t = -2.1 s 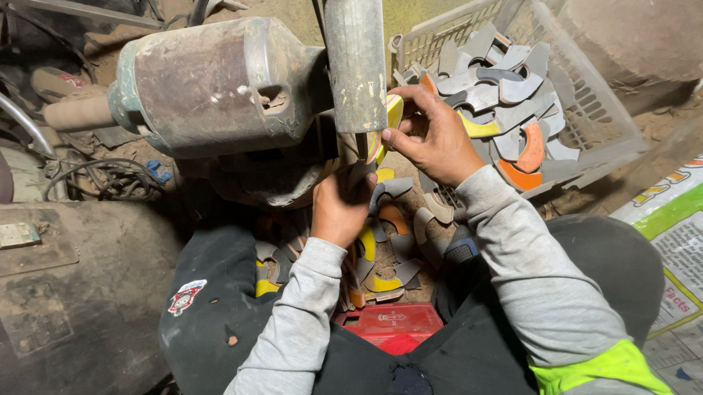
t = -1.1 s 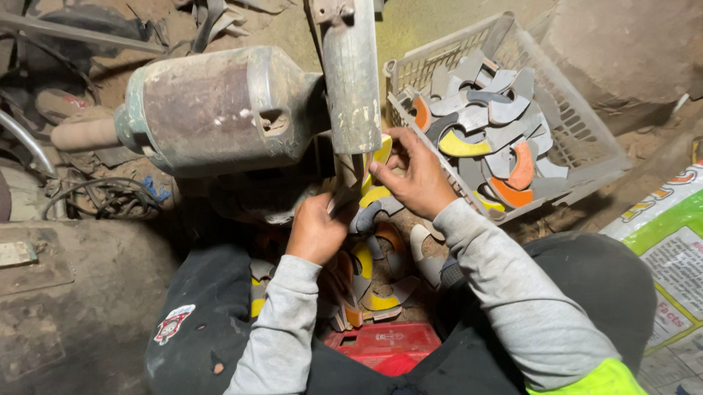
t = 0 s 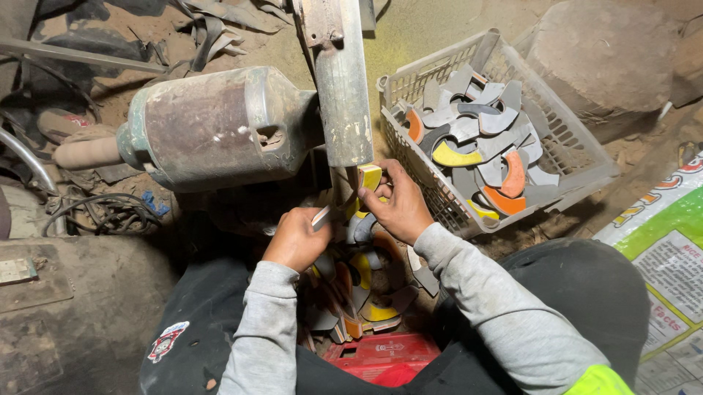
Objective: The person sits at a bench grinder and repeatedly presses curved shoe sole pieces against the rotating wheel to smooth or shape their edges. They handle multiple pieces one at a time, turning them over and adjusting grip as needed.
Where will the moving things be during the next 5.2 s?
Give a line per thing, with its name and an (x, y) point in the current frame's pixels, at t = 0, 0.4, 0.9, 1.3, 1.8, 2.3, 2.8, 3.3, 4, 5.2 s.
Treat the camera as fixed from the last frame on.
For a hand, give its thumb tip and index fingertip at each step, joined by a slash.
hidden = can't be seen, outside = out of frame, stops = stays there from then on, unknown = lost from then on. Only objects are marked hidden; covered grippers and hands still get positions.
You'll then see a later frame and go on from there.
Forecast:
yellow and gray curved sole piece: (351, 205) (350, 206) (370, 204) (369, 198) (371, 205) (367, 185) (366, 185) (363, 191) (352, 206) (372, 206)
left hand: (323, 225)/(322, 231) (322, 226)/(320, 232) (375, 241)/(351, 227) (370, 243)/(356, 239) (368, 231)/(360, 221) (370, 209)/(363, 201) (368, 210)/(359, 201) (354, 218)/(353, 204) (327, 227)/(325, 233) (358, 214)/(355, 210)
right hand: (362, 192)/(371, 167) (360, 195)/(366, 171) (398, 201)/(394, 175) (411, 201)/(402, 163) (399, 194)/(398, 163) (377, 168)/(383, 133) (375, 166)/(382, 131) (371, 173)/(380, 142) (364, 192)/(374, 169) (395, 169)/(398, 167)

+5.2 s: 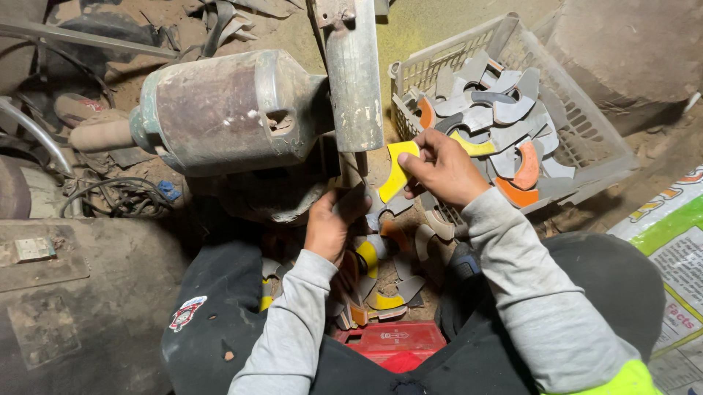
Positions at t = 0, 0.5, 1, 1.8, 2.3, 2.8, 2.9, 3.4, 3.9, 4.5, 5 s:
yellow and gray curved sole piece: (380, 194) (373, 180) (369, 182) (352, 196) (352, 206) (372, 185) (373, 182) (369, 184) (359, 190) (347, 200) (357, 195)
left hand: (366, 202)/(363, 198) (351, 183)/(356, 179) (347, 183)/(350, 178) (331, 194)/(331, 188) (331, 202)/(326, 195) (346, 185)/(352, 177) (347, 182)/(353, 175) (345, 182)/(351, 177) (334, 190)/(337, 186) (327, 193)/(330, 193) (333, 198)/(331, 191)
right hand: (404, 157)/(407, 155) (390, 139)/(395, 145) (389, 141)/(392, 144) (376, 165)/(380, 169) (387, 190)/(386, 191) (399, 140)/(407, 146) (398, 136)/(404, 143) (395, 139)/(405, 143) (384, 155)/(390, 158) (378, 171)/(383, 177) (391, 175)/(392, 173)

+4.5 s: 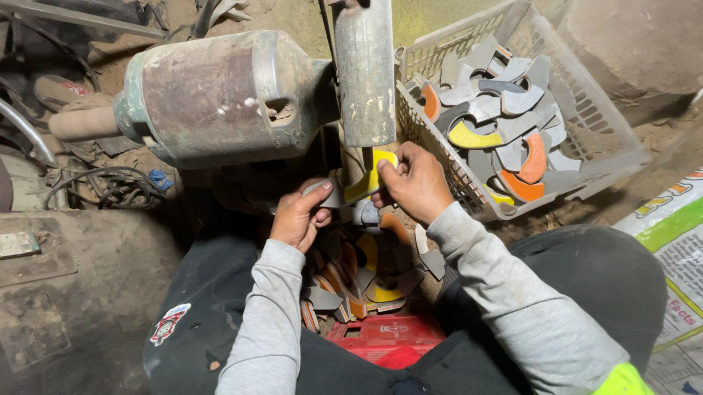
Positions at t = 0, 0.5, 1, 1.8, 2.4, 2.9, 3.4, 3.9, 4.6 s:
yellow and gray curved sole piece: (348, 193) (359, 189) (380, 170) (351, 192) (370, 177) (351, 191) (370, 180) (372, 176) (350, 194)
left hand: (327, 186)/(330, 186) (334, 191)/(332, 183) (359, 180)/(362, 174) (327, 188)/(329, 187) (341, 172)/(342, 163) (325, 182)/(329, 183) (339, 187)/(337, 178) (341, 186)/(347, 174) (329, 203)/(325, 195)
right hand: (382, 164)/(387, 170) (395, 168)/(395, 165) (399, 123)/(407, 113) (383, 166)/(392, 163) (401, 143)/(403, 141) (380, 161)/(383, 160) (400, 156)/(400, 141) (393, 140)/(400, 122) (385, 189)/(384, 177)

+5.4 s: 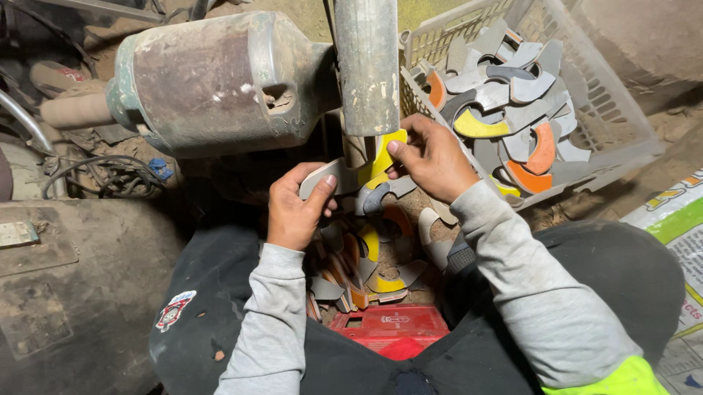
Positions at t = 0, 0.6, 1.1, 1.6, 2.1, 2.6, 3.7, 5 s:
yellow and gray curved sole piece: (360, 176) (362, 191) (378, 165) (376, 164) (368, 172) (354, 181) (373, 170) (346, 192)
left hand: (332, 178)/(333, 172) (333, 188)/(335, 180) (351, 170)/(359, 160) (349, 165)/(358, 162) (338, 173)/(346, 166) (329, 175)/(336, 175) (342, 166)/(346, 159) (321, 179)/(329, 182)
right hand: (389, 145)/(389, 135) (395, 163)/(400, 162) (402, 117)/(407, 119) (401, 114)/(404, 117) (391, 126)/(398, 132) (386, 145)/(392, 148) (413, 126)/(412, 127) (386, 163)/(392, 167)

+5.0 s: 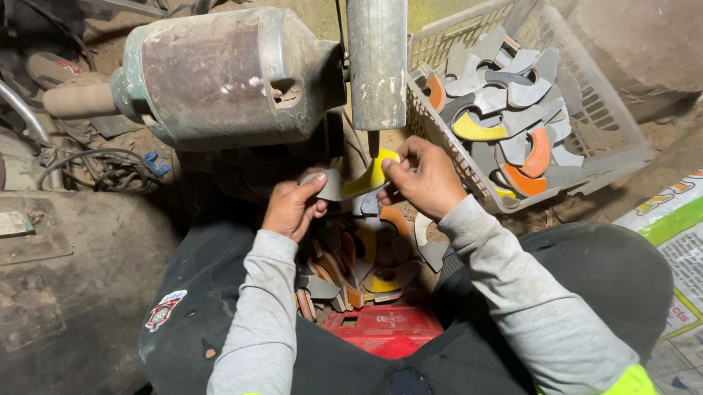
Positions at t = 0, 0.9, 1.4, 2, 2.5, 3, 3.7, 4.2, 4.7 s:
yellow and gray curved sole piece: (346, 190) (372, 175) (357, 175) (359, 191) (409, 188) (419, 149) (404, 194) (410, 180) (384, 160)
left hand: (321, 177)/(329, 180) (339, 174)/(340, 167) (327, 168)/(333, 165) (334, 216)/(326, 201) (418, 219)/(416, 212) (439, 193)/(448, 188) (403, 222)/(392, 194) (407, 210)/(398, 184) (382, 192)/(377, 183)
right hand: (386, 162)/(392, 167) (410, 145)/(414, 136) (396, 146)/(401, 141) (404, 177)/(397, 161) (405, 162)/(400, 142) (391, 133)/(389, 109) (430, 182)/(406, 160) (423, 165)/(418, 137) (400, 139)/(406, 103)

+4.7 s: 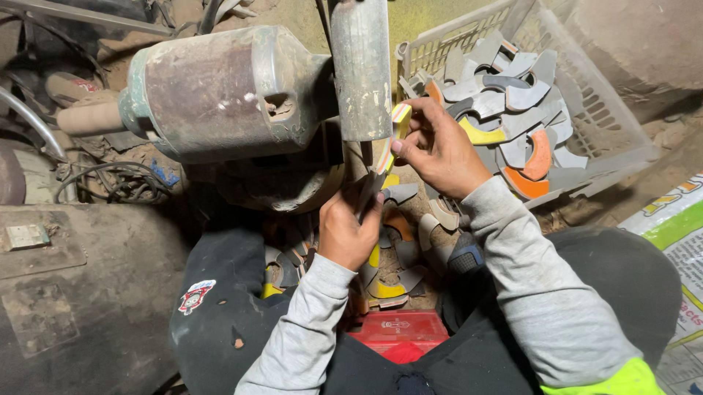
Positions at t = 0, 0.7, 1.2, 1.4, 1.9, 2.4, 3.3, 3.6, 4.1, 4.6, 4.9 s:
yellow and gray curved sole piece: (381, 167) (381, 166) (380, 163) (379, 164) (374, 173) (368, 184) (363, 190) (363, 203) (388, 200) (385, 188) (370, 178)
left hand: (380, 198)/(375, 189) (384, 198)/(377, 188) (376, 196)/(370, 180) (375, 196)/(370, 184) (361, 200)/(361, 188) (351, 204)/(348, 205) (340, 206)/(337, 211) (344, 220)/(343, 214) (410, 244)/(386, 227) (377, 213)/(362, 216) (348, 192)/(352, 195)
right hand: (396, 146)/(402, 111) (390, 143)/(393, 99) (389, 141)/(393, 99) (389, 142)/(392, 100) (384, 150)/(390, 119) (381, 160)/(389, 135) (378, 168)/(386, 146) (380, 190)/(382, 173) (412, 186)/(404, 146) (410, 171)/(410, 147) (398, 149)/(399, 130)

